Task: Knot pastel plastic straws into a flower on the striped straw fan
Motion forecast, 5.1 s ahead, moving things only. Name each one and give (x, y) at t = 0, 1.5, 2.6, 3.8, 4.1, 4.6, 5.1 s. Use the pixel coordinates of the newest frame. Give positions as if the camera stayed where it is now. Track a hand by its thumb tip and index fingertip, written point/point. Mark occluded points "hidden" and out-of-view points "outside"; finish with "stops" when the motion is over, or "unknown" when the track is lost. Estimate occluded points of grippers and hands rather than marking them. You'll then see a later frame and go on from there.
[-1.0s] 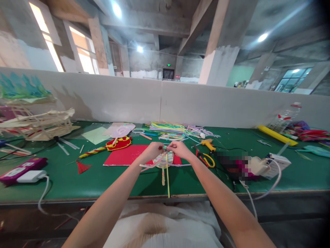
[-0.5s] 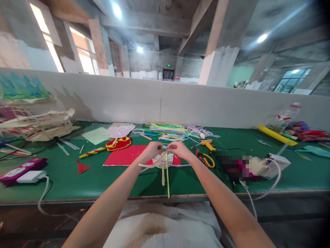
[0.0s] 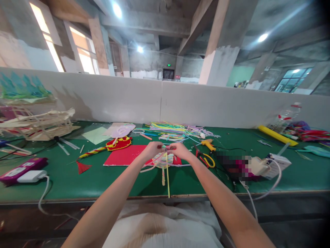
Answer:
left hand: (165, 149)/(163, 151) (163, 150)/(163, 150) (162, 148)/(162, 148) (161, 148)/(163, 146) (162, 146)/(162, 148) (164, 147)/(163, 148) (164, 147)/(164, 144)
right hand: (167, 152)/(167, 153) (165, 149)/(166, 151) (163, 146)/(166, 149) (164, 147)/(165, 148) (164, 148)/(165, 149) (164, 148)/(165, 148) (164, 145)/(165, 148)

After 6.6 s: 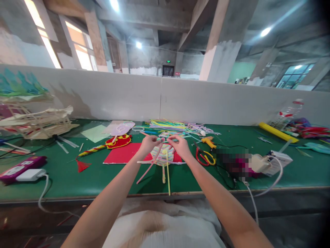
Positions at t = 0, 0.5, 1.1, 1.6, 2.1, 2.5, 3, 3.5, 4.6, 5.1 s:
bunch of pastel straws with coiled ends: (162, 141) (161, 139) (163, 138) (162, 136) (164, 135) (162, 135) (159, 142) (157, 150) hidden (156, 150)
yellow straw with coiled end: (168, 172) (168, 172) (168, 172) (168, 172) (168, 172) (168, 172) (168, 172) (168, 172) (169, 156) (170, 146)
left hand: (162, 141)/(159, 144) (163, 135)/(160, 138) (164, 135)/(162, 138) (161, 130)/(159, 136) (161, 133)/(163, 135) (163, 134)/(160, 137) (162, 143)/(159, 145) (161, 148)/(160, 150) unknown
right hand: (167, 140)/(167, 140) (161, 142)/(162, 144) (163, 142)/(164, 145) (161, 139)/(162, 142) (164, 136)/(164, 139) (161, 139)/(161, 141) (171, 140)/(170, 142) (166, 155)/(167, 156) (169, 142)/(170, 142) (174, 133)/(175, 132)

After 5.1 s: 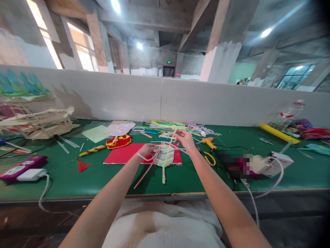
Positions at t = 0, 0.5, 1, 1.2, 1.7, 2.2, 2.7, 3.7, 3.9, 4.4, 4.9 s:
bunch of pastel straws with coiled ends: (156, 150) (156, 151) (156, 152) (157, 151) (160, 150) stops
yellow straw with coiled end: (170, 147) (172, 134) (158, 150) (158, 152) (159, 155) (160, 152) (160, 154) hidden hidden hidden hidden
right hand: (174, 133)/(175, 133) (180, 127)/(181, 127) (163, 150)/(160, 151) (162, 153)/(158, 154) (166, 153)/(161, 154) (167, 153)/(164, 153) (170, 151)/(168, 152) (171, 146)/(170, 147) (171, 146)/(170, 146) (167, 146)/(167, 147) (171, 147)/(173, 148)

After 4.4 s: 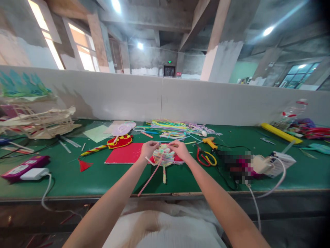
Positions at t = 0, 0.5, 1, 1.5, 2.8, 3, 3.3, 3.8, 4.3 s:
bunch of pastel straws with coiled ends: (162, 151) (162, 151) (163, 151) (164, 151) (166, 144) (167, 142) (167, 142) (172, 138) (173, 130)
yellow straw with coiled end: hidden hidden (161, 154) (162, 155) (164, 144) (165, 142) (166, 142) (170, 136) (172, 127)
left hand: (160, 142)/(159, 145) (167, 155)/(161, 155) (166, 152)/(163, 152) (167, 157)/(164, 154) (168, 148)/(167, 144) (168, 145)/(166, 142) (167, 143)/(164, 143) (148, 125)/(149, 125) (170, 131)/(170, 132)
right hand: (168, 146)/(168, 146) (172, 147)/(174, 148) (169, 151)/(170, 152) (169, 152)/(169, 153) (169, 146)/(170, 143) (170, 144)/(171, 143) (170, 143)/(172, 143) (175, 137)/(177, 138) (177, 129)/(178, 130)

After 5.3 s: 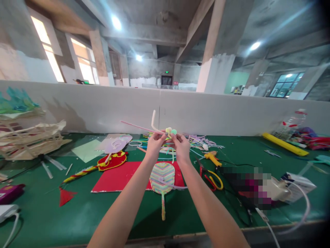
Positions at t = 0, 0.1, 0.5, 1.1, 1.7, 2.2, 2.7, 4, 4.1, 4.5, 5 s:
yellow straw with coiled end: (168, 130) (165, 130) (165, 130) (164, 130) (162, 131) (164, 132) (166, 131) (164, 131) (163, 133) stops
right hand: (173, 134)/(172, 135) (172, 133)/(171, 133) (168, 133)/(167, 134) (168, 131)/(170, 136) (166, 131)/(167, 137) (167, 130)/(167, 135) (169, 130)/(172, 136) (169, 130)/(170, 137) (167, 130)/(169, 138) (165, 132)/(167, 138) (165, 131)/(167, 138)

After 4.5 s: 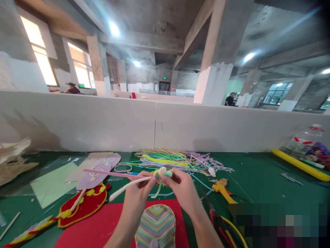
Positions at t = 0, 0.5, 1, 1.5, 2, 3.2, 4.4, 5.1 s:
left hand: (159, 176)/(158, 180) (158, 176)/(158, 178) (156, 176)/(156, 176) (158, 175)/(158, 176) (153, 180)/(157, 172) (157, 175)/(157, 175) (157, 176)/(153, 180) (159, 177)/(155, 179)
right hand: (163, 175)/(165, 182) (162, 171)/(166, 181) (161, 173)/(166, 183) (163, 172)/(165, 180) (164, 176)/(167, 183) (161, 174)/(163, 180) (161, 174)/(164, 181) (162, 172)/(162, 176)

